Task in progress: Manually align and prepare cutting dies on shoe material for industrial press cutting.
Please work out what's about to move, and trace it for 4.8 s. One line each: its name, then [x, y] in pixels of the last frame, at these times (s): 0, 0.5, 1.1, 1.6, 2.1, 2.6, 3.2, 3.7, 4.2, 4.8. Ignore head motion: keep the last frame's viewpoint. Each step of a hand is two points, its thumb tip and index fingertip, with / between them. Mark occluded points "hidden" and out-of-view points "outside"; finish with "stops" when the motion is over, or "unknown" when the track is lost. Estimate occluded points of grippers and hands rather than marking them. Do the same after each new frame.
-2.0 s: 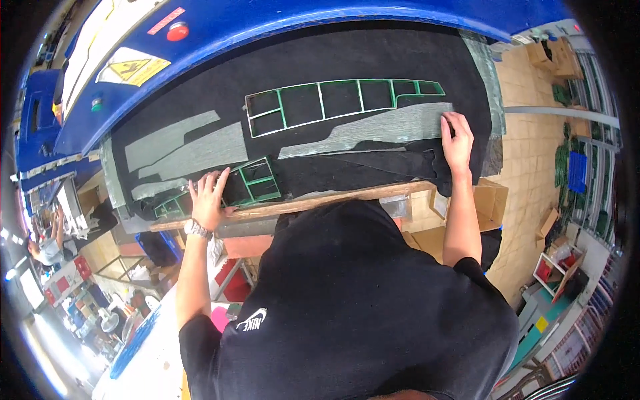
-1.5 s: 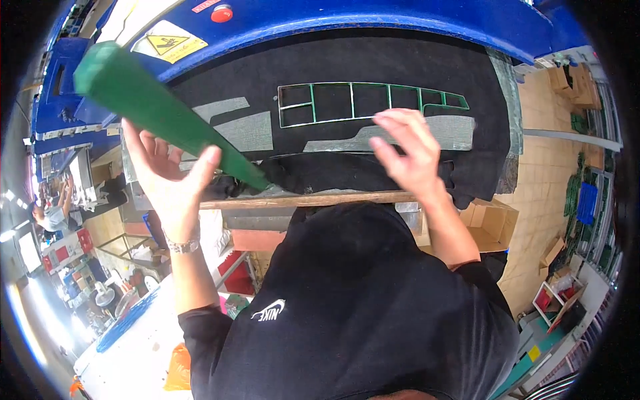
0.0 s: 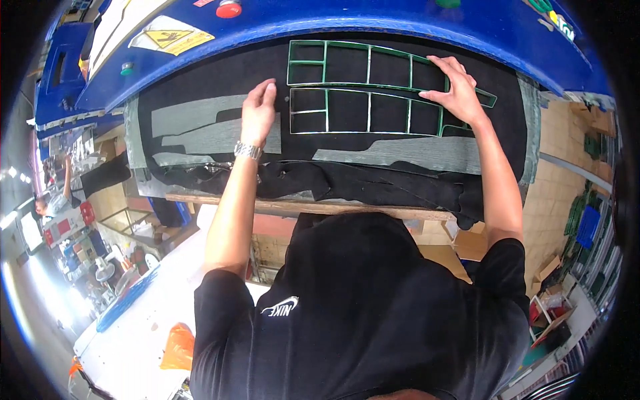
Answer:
green ladder-shaped cutting die: [385, 113] [385, 113] [385, 113] [385, 113] [385, 113] [385, 113] [385, 113] [385, 113] [385, 113] [380, 143]
sliding press table with wooden edge: [330, 150] [330, 150] [330, 150] [330, 150] [330, 150] [336, 131] [296, 87] [297, 68] [310, 94] [310, 130]
large black fabric sheet with cutouts: [330, 140] [330, 140] [330, 140] [330, 140] [330, 140] [345, 136] [304, 98] [305, 65] [314, 92] [308, 114]
left hand: [274, 86]/[274, 81] [284, 92]/[284, 90] [277, 93]/[277, 93] [273, 92]/[276, 92] [265, 98]/[261, 92] [329, 196]/[325, 187] [337, 142]/[329, 134] [342, 120]/[335, 107] [340, 161]/[335, 153] [274, 118]/[286, 119]
right hand: [429, 94]/[431, 58] [417, 93]/[423, 57] [489, 95]/[485, 86] [503, 108]/[501, 98] [496, 107]/[494, 100] [469, 115]/[470, 103] [422, 144]/[431, 142] [422, 135]/[425, 118] [414, 179]/[421, 167] [403, 167]/[402, 131]

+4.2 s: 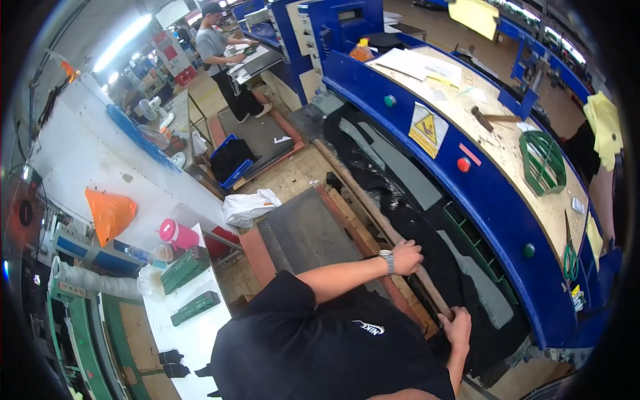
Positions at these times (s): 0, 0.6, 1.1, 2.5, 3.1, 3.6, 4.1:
green ladder-shaped cutting die: [468, 245] [450, 277] [427, 314] [423, 309] stops
green ladder-shaped cutting die: [490, 245] [490, 245] [490, 245] hidden [477, 245] [465, 308] [458, 292]
long black cut fabric piece: hidden hidden hidden [338, 208] [358, 201] stops
long black cut fabric piece: hidden hidden hidden hidden hidden [469, 254] [470, 226]
sliding press table with wooden edge: [420, 225] [396, 243] stops
large black fabric sheet with cutouts: [430, 225] [407, 234] stops
left hand: [415, 269]/[416, 263] [412, 210]/[411, 219] [416, 242]/[414, 237] [293, 231]/[293, 229] [402, 209]/[403, 204] [443, 221]/[441, 213] [465, 202]/[468, 190]
right hand: [444, 315]/[453, 311] [447, 302]/[467, 279] [424, 340]/[445, 318] [421, 187]/[424, 180] [468, 265]/[480, 235] [449, 319]/[467, 293] [470, 263]/[472, 255]

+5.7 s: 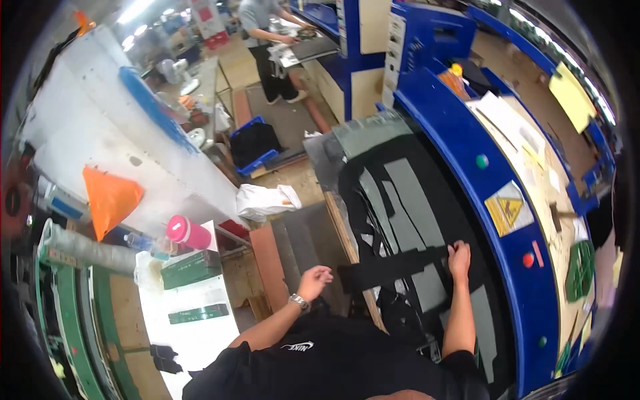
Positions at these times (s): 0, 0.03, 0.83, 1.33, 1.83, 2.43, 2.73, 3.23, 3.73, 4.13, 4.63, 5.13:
long black cut fabric piece: [392, 270] [391, 269] [360, 254] [226, 304] [182, 334] [223, 368] [226, 371] stops
long black cut fabric piece: [392, 268] [391, 267] [366, 248] [225, 305] [176, 345] [220, 370] [224, 371] [243, 356] [240, 361] [241, 394] [233, 397] [233, 397]
left hand: [325, 273]/[327, 271] [330, 270]/[332, 268] [373, 266]/[364, 264] [268, 314]/[269, 310] [245, 352]/[250, 350] [257, 373]/[260, 371] [260, 375]/[263, 373] [274, 367]/[279, 365] [274, 368]/[280, 366] [278, 393]/[286, 391] [266, 387]/[269, 385] [240, 383]/[242, 381]
right hand: [447, 244]/[453, 244] [449, 244]/[455, 244] [368, 235]/[345, 231] [176, 287]/[169, 288] [128, 316]/[128, 314] [183, 365]/[182, 363] [191, 370]/[190, 367] [210, 345]/[208, 342] [206, 354]/[204, 351] [204, 396]/[198, 394] [226, 369]/[228, 366] outside

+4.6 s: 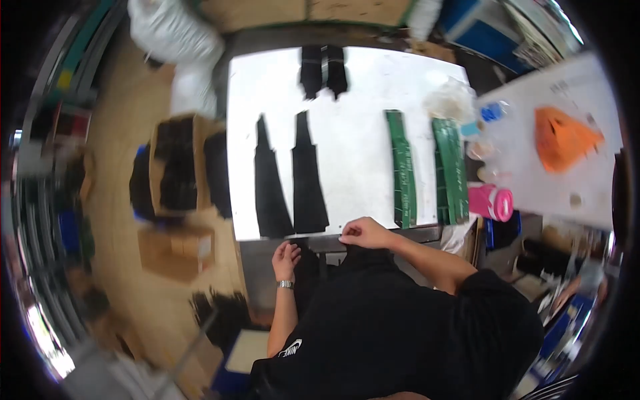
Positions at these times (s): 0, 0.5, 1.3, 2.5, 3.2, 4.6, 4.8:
green ladder-shaped cutting die: hidden hidden outside outside outside [461, 349] [470, 338]
green ladder-shaped cutting die: hidden hidden outside outside outside [431, 385] [459, 362]
left hand: [289, 242]/[289, 239] [297, 210]/[298, 206] [365, 341]/[368, 336] outside outside/[375, 399] [456, 342]/[449, 339] [464, 333]/[461, 326]
right hand: [342, 238]/[345, 237] outside outside [276, 389]/[271, 393] outside [429, 387]/[431, 381] [454, 368]/[453, 360]

